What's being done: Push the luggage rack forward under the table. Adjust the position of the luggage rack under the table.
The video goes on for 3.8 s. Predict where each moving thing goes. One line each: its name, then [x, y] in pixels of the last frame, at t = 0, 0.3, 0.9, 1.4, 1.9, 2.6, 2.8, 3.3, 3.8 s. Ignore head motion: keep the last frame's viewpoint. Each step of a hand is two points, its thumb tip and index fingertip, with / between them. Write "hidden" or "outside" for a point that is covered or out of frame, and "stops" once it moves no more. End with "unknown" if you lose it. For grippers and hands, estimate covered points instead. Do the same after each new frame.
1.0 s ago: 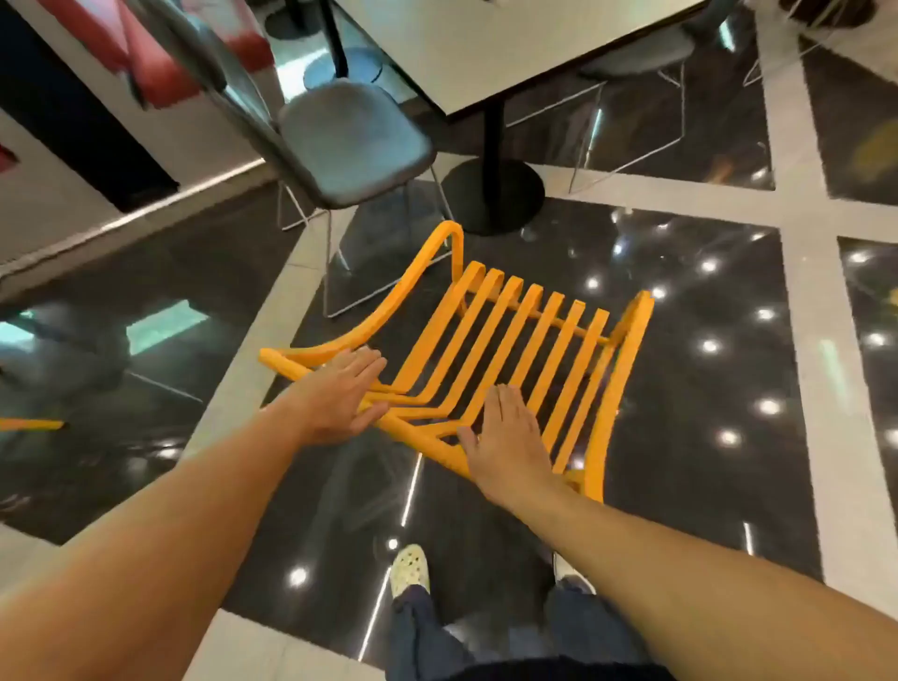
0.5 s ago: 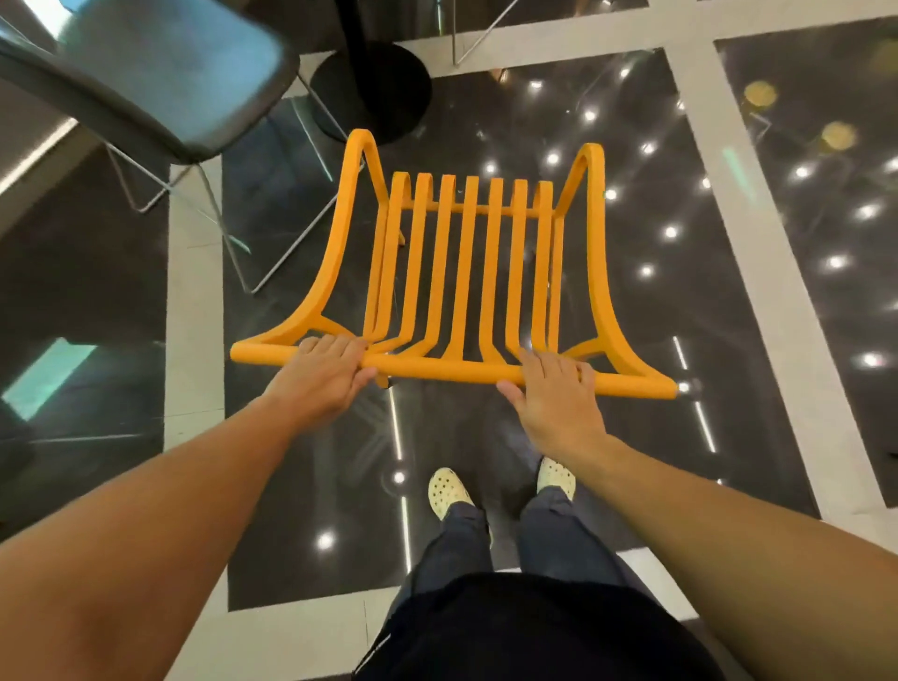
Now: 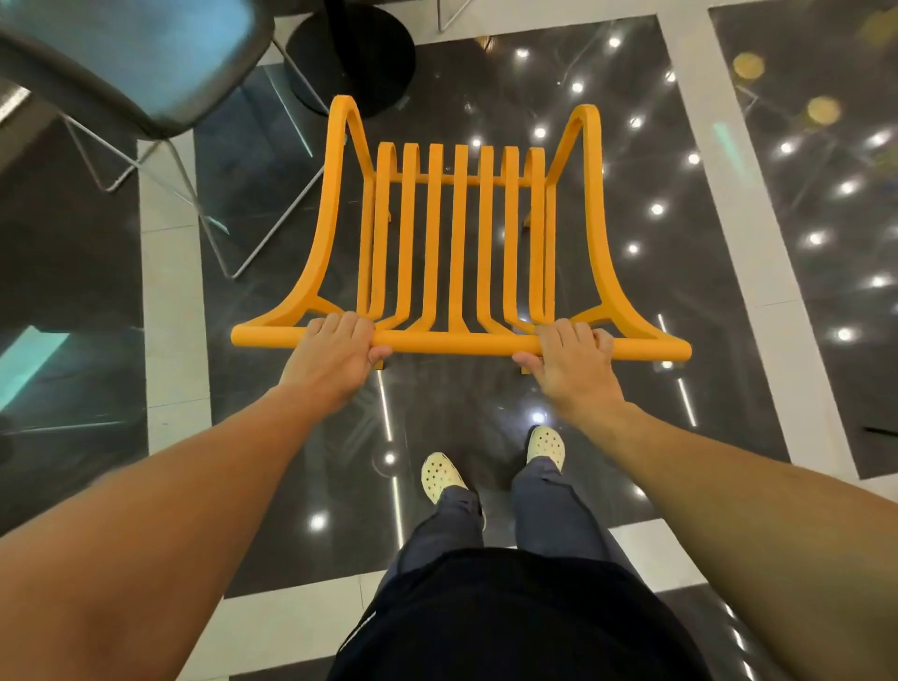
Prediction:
yellow slatted chair (luggage rack): [459, 246] [484, 210] [530, 79] outside outside outside outside outside outside
left hand: [385, 349]/[353, 349] [426, 308]/[394, 313] [496, 176]/[465, 187] [507, 70]/[484, 85] outside outside outside outside outside
right hand: [519, 355]/[543, 342] [554, 306]/[572, 300] [611, 141]/[616, 145] [609, 35]/[613, 32] outside outside outside outside outside

